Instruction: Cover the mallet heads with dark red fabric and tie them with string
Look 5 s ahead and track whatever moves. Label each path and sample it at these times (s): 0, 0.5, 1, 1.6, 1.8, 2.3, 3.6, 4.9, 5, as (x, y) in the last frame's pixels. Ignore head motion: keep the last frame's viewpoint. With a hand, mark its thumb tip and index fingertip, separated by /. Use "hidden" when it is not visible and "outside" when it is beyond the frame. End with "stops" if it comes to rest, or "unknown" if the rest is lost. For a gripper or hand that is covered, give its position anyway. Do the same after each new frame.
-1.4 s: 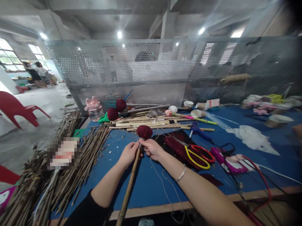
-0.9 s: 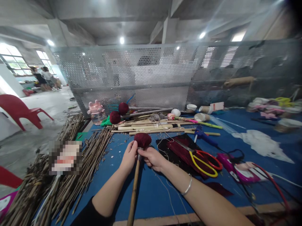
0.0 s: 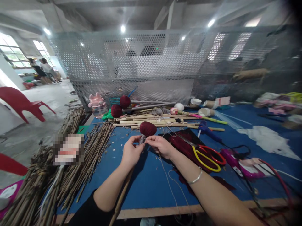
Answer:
mallet with dark red fabric head and bamboo handle: (133, 166) (134, 166) (135, 172) (133, 171) (134, 169) (138, 173) (133, 173) (133, 174) (131, 173)
gray string: (166, 176) (166, 177) (166, 182) stops

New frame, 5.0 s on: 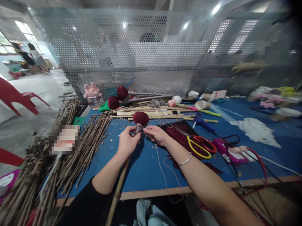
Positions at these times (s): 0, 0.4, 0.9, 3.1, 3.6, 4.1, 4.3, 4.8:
mallet with dark red fabric head and bamboo handle: (128, 161) (128, 159) (132, 158) (126, 147) (124, 147) (123, 146) (125, 146) (121, 144)
gray string: (161, 169) (162, 170) (163, 171) (164, 132) (166, 125) (148, 165) (139, 140) (147, 153)
left hand: (142, 133)/(140, 130) (142, 131)/(138, 128) (143, 131)/(145, 135) (133, 126)/(130, 125) (130, 123)/(128, 124) (127, 121)/(130, 121) (130, 123)/(132, 125) (126, 121)/(131, 120)
right hand: (144, 129)/(147, 133) (146, 127)/(147, 129) (144, 128)/(142, 129) (150, 97)/(152, 102) (150, 67)/(150, 76) (130, 156)/(130, 158) (125, 162)/(125, 163) (143, 122)/(147, 126)

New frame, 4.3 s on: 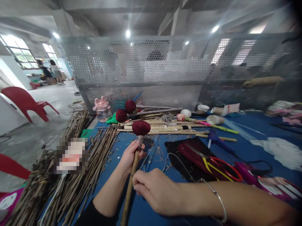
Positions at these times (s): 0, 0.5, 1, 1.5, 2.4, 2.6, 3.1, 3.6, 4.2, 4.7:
mallet with dark red fabric head and bamboo handle: (134, 168) (131, 167) (117, 168) (84, 174) outside outside (135, 203) (125, 203) outside (123, 225)
gray string: (150, 163) (159, 179) (151, 200) (158, 190) (185, 224) outside (193, 192) (186, 222) stops
small dark red fabric scrap: (204, 203) (204, 203) (204, 203) (204, 203) (204, 203) (204, 203) (204, 203) (211, 225) (198, 219) hidden
left hand: (140, 142)/(141, 143) (136, 140)/(141, 138) (114, 151)/(126, 142) (86, 167)/(103, 152) (177, 215)/(176, 205) (153, 206)/(152, 200) (153, 170)/(150, 162) (141, 165)/(139, 162) (138, 175)/(137, 170) (141, 172)/(140, 173)
right hand: (136, 192)/(135, 192) (153, 141)/(158, 146) (159, 118)/(163, 117) (164, 118)/(166, 118) outside/(186, 221) outside/(217, 209) (192, 181)/(195, 178) (198, 213)/(196, 209) outside/(193, 205) outside

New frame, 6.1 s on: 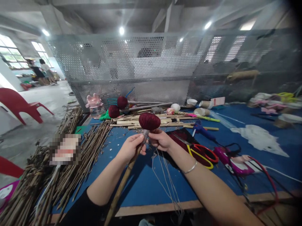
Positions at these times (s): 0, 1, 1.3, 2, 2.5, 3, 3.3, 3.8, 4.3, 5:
mallet with dark red fabric head and bamboo handle: (132, 163) (132, 164) (135, 162) (130, 167) (132, 167) (132, 169) (129, 166) (130, 165) (132, 170) (130, 168)
left hand: (145, 134)/(147, 140) (144, 140)/(139, 136) (143, 139)/(143, 138) (141, 141)/(138, 137) (143, 139)/(138, 136) (145, 145)/(141, 139) (141, 140)/(137, 136) (142, 139)/(139, 136) (145, 142)/(140, 139) (143, 140)/(138, 137)
right hand: (148, 134)/(146, 134) (147, 134)/(148, 137) (146, 135)/(145, 139) (144, 136)/(146, 139) (143, 136)/(145, 138) (141, 138)/(144, 140) (144, 136)/(145, 138) (144, 136)/(145, 138) (143, 137)/(146, 141) (145, 137)/(146, 138)

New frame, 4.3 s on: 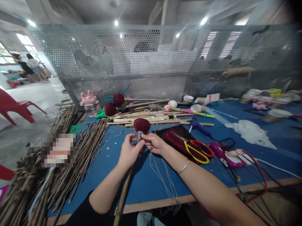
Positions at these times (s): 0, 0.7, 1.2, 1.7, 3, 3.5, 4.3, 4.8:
mallet with dark red fabric head and bamboo handle: (130, 168) (128, 167) (133, 164) (129, 169) (129, 166) (114, 162) (118, 159) (117, 157)
gray string: (163, 173) (163, 173) (163, 174) (162, 175) (162, 176) (147, 162) (164, 163) (162, 147)
left hand: (143, 140)/(138, 137) (141, 138)/(136, 135) (141, 137)/(143, 141) (142, 140)/(138, 137) (141, 137)/(140, 139) (124, 128)/(125, 134) stops
right hand: (141, 135)/(144, 139) (143, 135)/(144, 136) (142, 135)/(143, 138) (138, 136)/(141, 138) (141, 137)/(142, 139) (151, 175)/(150, 181) (152, 130)/(156, 136) (147, 106)/(149, 113)

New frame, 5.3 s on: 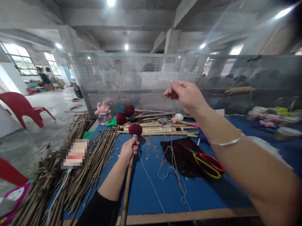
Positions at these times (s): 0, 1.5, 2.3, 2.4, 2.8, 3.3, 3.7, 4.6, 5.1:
mallet with dark red fabric head and bamboo handle: (131, 164) (131, 162) (131, 168) (132, 170) (129, 172) (128, 173) (130, 176) (137, 172) (143, 168)
gray string: (174, 160) (172, 171) (176, 181) (176, 181) (175, 180) outside (164, 210) (167, 182) (163, 180)
left hand: (137, 136)/(139, 143) (137, 136)/(139, 143) (141, 139)/(142, 144) (144, 140)/(144, 145) (142, 139)/(142, 144) (141, 140)/(142, 145) (145, 141)/(145, 146) (151, 145)/(143, 144) (151, 144)/(149, 147)
right hand: (171, 80)/(167, 94) (155, 108)/(156, 111) unknown

